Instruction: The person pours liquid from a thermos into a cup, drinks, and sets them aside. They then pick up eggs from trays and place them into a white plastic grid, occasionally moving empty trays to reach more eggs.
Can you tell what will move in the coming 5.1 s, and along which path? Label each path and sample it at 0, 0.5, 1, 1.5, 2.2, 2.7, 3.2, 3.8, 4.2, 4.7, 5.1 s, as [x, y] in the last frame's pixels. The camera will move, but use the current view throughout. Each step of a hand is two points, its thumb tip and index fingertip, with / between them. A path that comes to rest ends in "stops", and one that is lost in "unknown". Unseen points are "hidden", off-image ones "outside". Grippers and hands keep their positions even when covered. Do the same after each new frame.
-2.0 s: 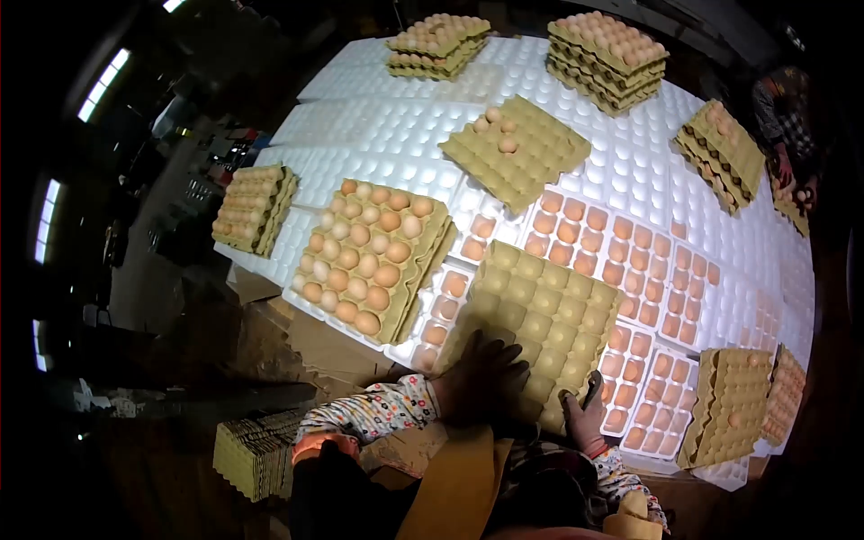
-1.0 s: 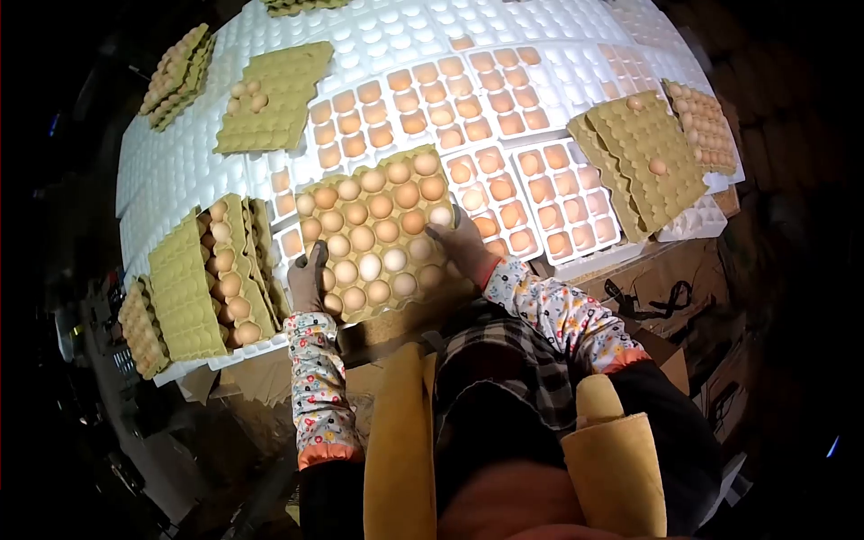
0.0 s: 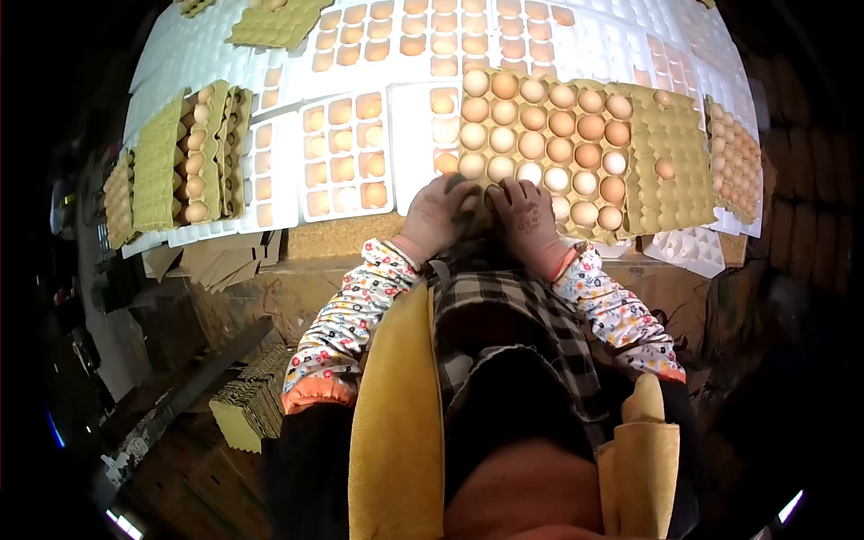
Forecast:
pair of brown eggs: hidden [438, 152] [443, 126] [380, 197] hidden hidden hidden hidden hidden hidden hidden
left hand: [470, 210]/[476, 182] [447, 153]/[442, 129] [437, 110]/[460, 91] [385, 193]/[380, 178] [431, 77]/[427, 49] [473, 150]/[484, 124] [533, 183]/[526, 159] [527, 188]/[528, 176] [523, 181]/[515, 173] [524, 188]/[524, 170] [518, 181]/[511, 172]
right hand: [498, 218]/[495, 184] [493, 181]/[505, 158] [506, 137]/[505, 128] [418, 171]/[399, 142] [479, 238]/[494, 205] [538, 181]/[533, 168] [583, 167]/[586, 144] [616, 217]/[619, 202] [584, 176]/[587, 160] [585, 204]/[591, 191] [579, 180]/[582, 167]

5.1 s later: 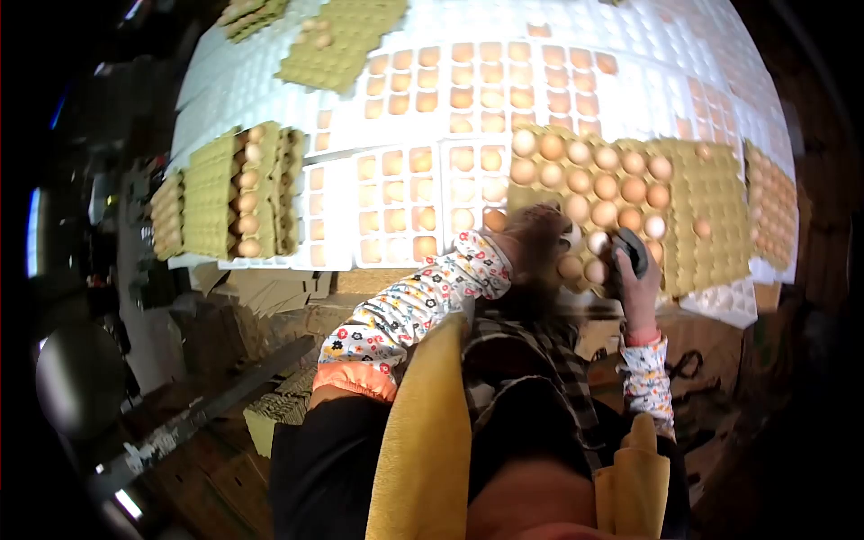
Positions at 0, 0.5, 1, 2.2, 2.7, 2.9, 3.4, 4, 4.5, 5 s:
pair of brown eggs: hidden hidden hidden [474, 174] [357, 132] [328, 117] [327, 117] hidden hidden hidden
pair of brown eggs: hidden hidden hidden [572, 141] [415, 121] [387, 127] hidden hidden hidden hidden
pair of brown eggs: hidden hidden hidden hidden hidden hidden hidden [598, 184] [583, 182] [581, 191]
pair of brown eggs: hidden hidden hidden hidden hidden hidden hidden [660, 165] [672, 160] [642, 165]
left hand: [562, 246]/[556, 236] [343, 39]/[330, 31] [509, 136]/[508, 108] [481, 156]/[497, 164] [375, 127]/[370, 118] [339, 109]/[336, 104] [346, 145]/[335, 135] [611, 174]/[617, 150] [586, 192]/[576, 168] [592, 182]/[573, 170]
right hand: [618, 250]/[622, 235] [557, 223]/[566, 208] [568, 153]/[579, 127] [580, 160]/[572, 129] [415, 130]/[418, 110] [388, 135]/[390, 112] [336, 126]/[349, 109] [661, 168]/[660, 137] [665, 140]/[656, 138] [647, 166]/[638, 149]

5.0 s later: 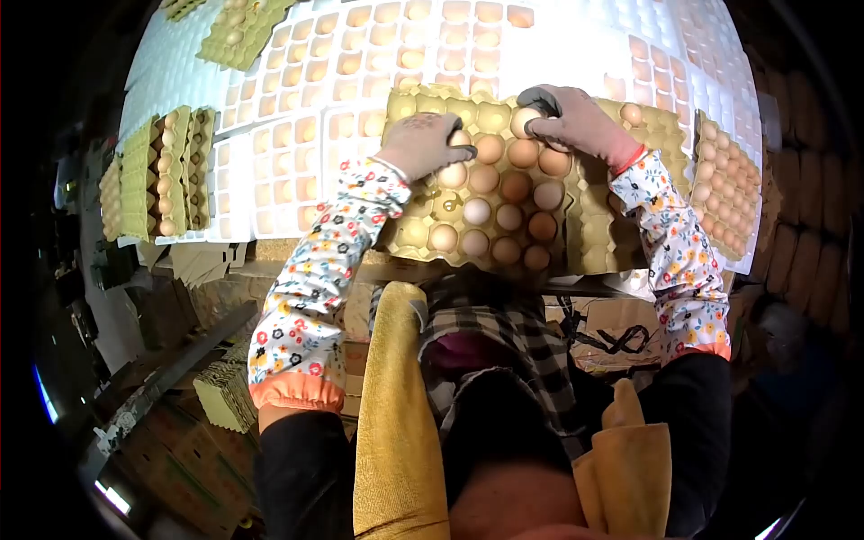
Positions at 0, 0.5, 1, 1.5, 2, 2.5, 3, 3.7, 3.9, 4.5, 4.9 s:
pair of brown eggs: [456, 155] [446, 173] [355, 198] [235, 230] hidden hidden hidden hidden hidden hidden hidden
pair of brown eggs: [529, 124] [533, 133] [497, 138] [230, 200] [214, 147] hidden hidden hidden hidden hidden hidden
handful of brown eggs: hidden hidden hidden hidden hidden [450, 140] [456, 138] [445, 160] [473, 177] [432, 153] [474, 107]
white egg and brown egg: hidden hidden hidden hidden hidden [529, 168] [551, 178] [549, 194] [551, 195] [576, 202] [596, 194]
left hand: [467, 145]/[451, 132] [448, 202]/[449, 160] [351, 189]/[371, 164] [237, 226]/[222, 215] [190, 150]/[182, 141] [229, 66]/[214, 59] [460, 141]/[465, 116] [469, 158]/[465, 155] [477, 195]/[491, 176] [438, 152]/[444, 124] [472, 85]/[475, 95]
right hand: [531, 125]/[529, 106] [526, 140]/[513, 117] [497, 141]/[500, 120] [239, 215]/[225, 196] [220, 156]/[220, 147] [422, 273]/[437, 265] [555, 171]/[554, 136] [553, 201]/[564, 181] [550, 207]/[558, 185] [566, 206]/[568, 173] [607, 181]/[574, 168]

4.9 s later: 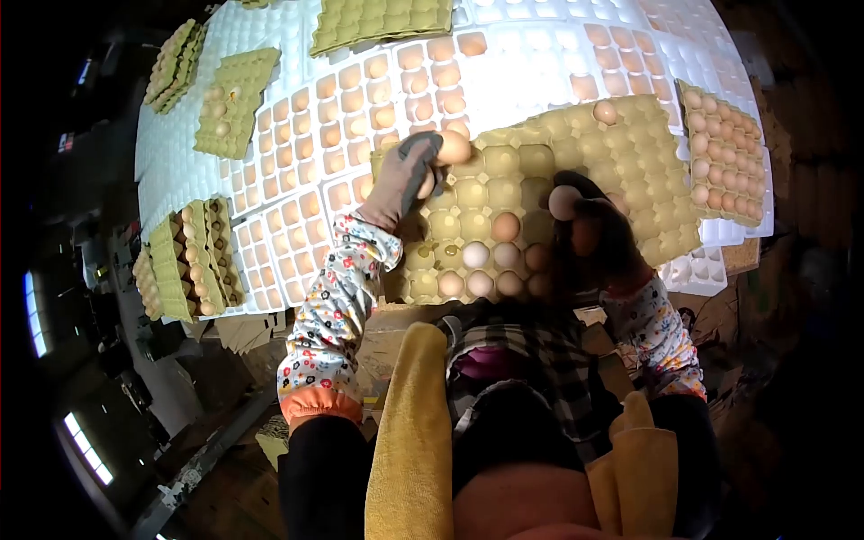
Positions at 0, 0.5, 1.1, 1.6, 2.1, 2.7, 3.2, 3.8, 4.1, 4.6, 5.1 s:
handful of brown eggs: [443, 159] [489, 76] hidden hidden hidden hidden hidden hidden hidden hidden hidden
white egg and brown egg: [572, 216] [527, 89] hidden hidden hidden hidden hidden hidden hidden hidden hidden
handful of three eggs: hidden hidden [502, 247] [469, 261] [443, 268] [438, 209] [550, 53] hidden hidden hidden hidden
white egg and brown egg: hidden hidden hidden [549, 270] [499, 291] [572, 259] [581, 55] hidden hidden hidden hidden
pair of pale brown eggs: hidden hidden hidden hidden hidden hidden hidden hidden [521, 282] [518, 294] [527, 161]
pale egg: hidden hidden hidden hidden hidden hidden hidden [478, 283] [478, 283] [473, 285] [364, 246]
left hand: [433, 141]/[442, 145] [499, 55]/[500, 42] [509, 239]/[510, 209] [472, 268]/[460, 245] [445, 294]/[446, 271] [431, 193]/[460, 177] [553, 53]/[551, 39] [491, 124]/[468, 93] [486, 301]/[473, 265] [478, 295]/[472, 267] [363, 230]/[364, 203]
right hand: [578, 203]/[546, 196] [527, 74]/[524, 67] [538, 269]/[528, 229] [545, 258]/[538, 242] [484, 300]/[484, 265] [583, 223]/[560, 218] [577, 38]/[574, 35] [600, 159]/[585, 147] [553, 295]/[542, 266] [519, 298]/[521, 280] [505, 149]/[495, 137]

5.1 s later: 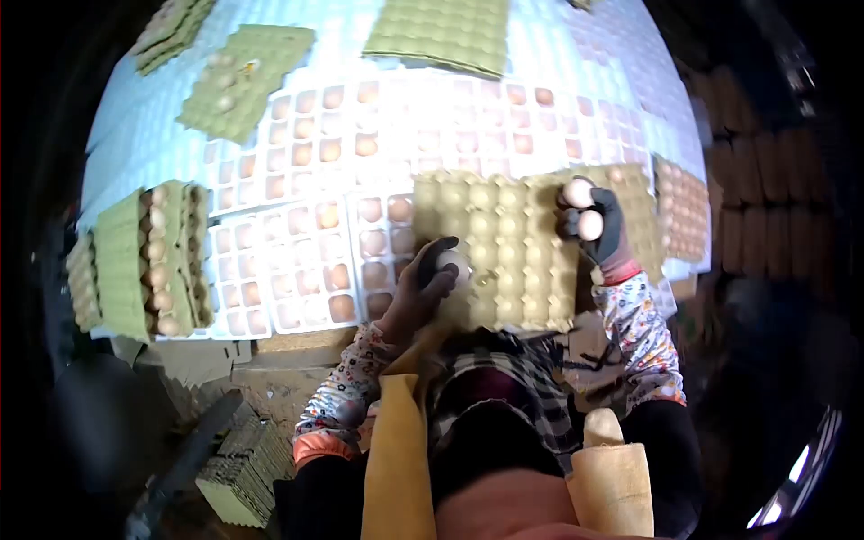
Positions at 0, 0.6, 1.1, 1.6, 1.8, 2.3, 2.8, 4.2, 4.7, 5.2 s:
green pulp egg tray: [497, 250] [497, 250] [497, 250] [488, 227] [437, 87] [453, 17] stops
green pulp egg tray: [621, 216] [621, 216] [621, 216] [621, 216] [621, 216] [621, 216] [621, 216] [621, 216] [598, 218] [594, 227]
pair of pale brown eggs: [585, 209] [557, 65] hidden hidden hidden hidden hidden hidden hidden hidden
pale egg: [452, 266] [251, 76] [246, 92] [246, 92] [246, 92] hidden hidden hidden hidden hidden
brown egg: [615, 176] [615, 176] [615, 176] [615, 176] [615, 176] [635, 182] [657, 190] hidden hidden hidden
left hand: [435, 250]/[430, 222] [264, 86]/[241, 76] [461, 265]/[467, 229] [479, 320]/[496, 269] [460, 176]/[450, 111] [558, 159]/[561, 119] [524, 242]/[524, 204] [614, 273]/[610, 240] [417, 99]/[414, 100] [423, 65]/[436, 33]
right hand: [577, 198]/[566, 186] [554, 56]/[562, 50] [618, 198]/[624, 184] [596, 238]/[609, 215] [600, 242]/[604, 222] [621, 186]/[620, 165] [659, 208]/[660, 184] [623, 255]/[621, 238] [639, 224]/[655, 201] [635, 230]/[649, 202]

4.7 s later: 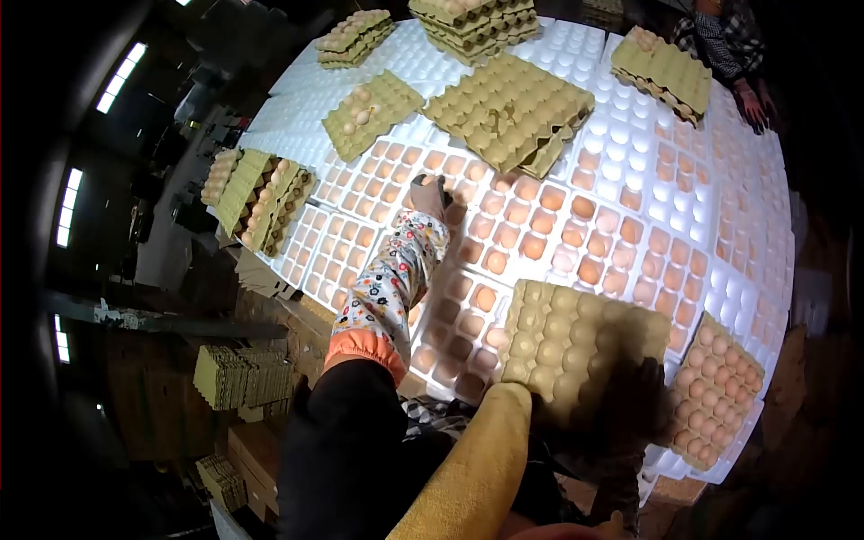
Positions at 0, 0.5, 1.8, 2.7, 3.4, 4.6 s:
green pulp egg tray: [583, 354] [583, 359] [392, 245] [382, 251] stops
handful of brown eggs: hidden hidden hidden [678, 403] [557, 375] hidden
handful of brown eggs: hidden hidden hidden [701, 447] [700, 390] hidden
left hand: [442, 176]/[441, 177] [462, 150]/[476, 123] [311, 229]/[301, 216] [677, 410]/[676, 389] [558, 372]/[558, 356] [677, 401]/[696, 381]
right hand: [615, 378]/[648, 360] [614, 385]/[649, 361] [508, 453]/[523, 440] [713, 431]/[708, 424] [696, 400]/[712, 375] [715, 388]/[728, 366]

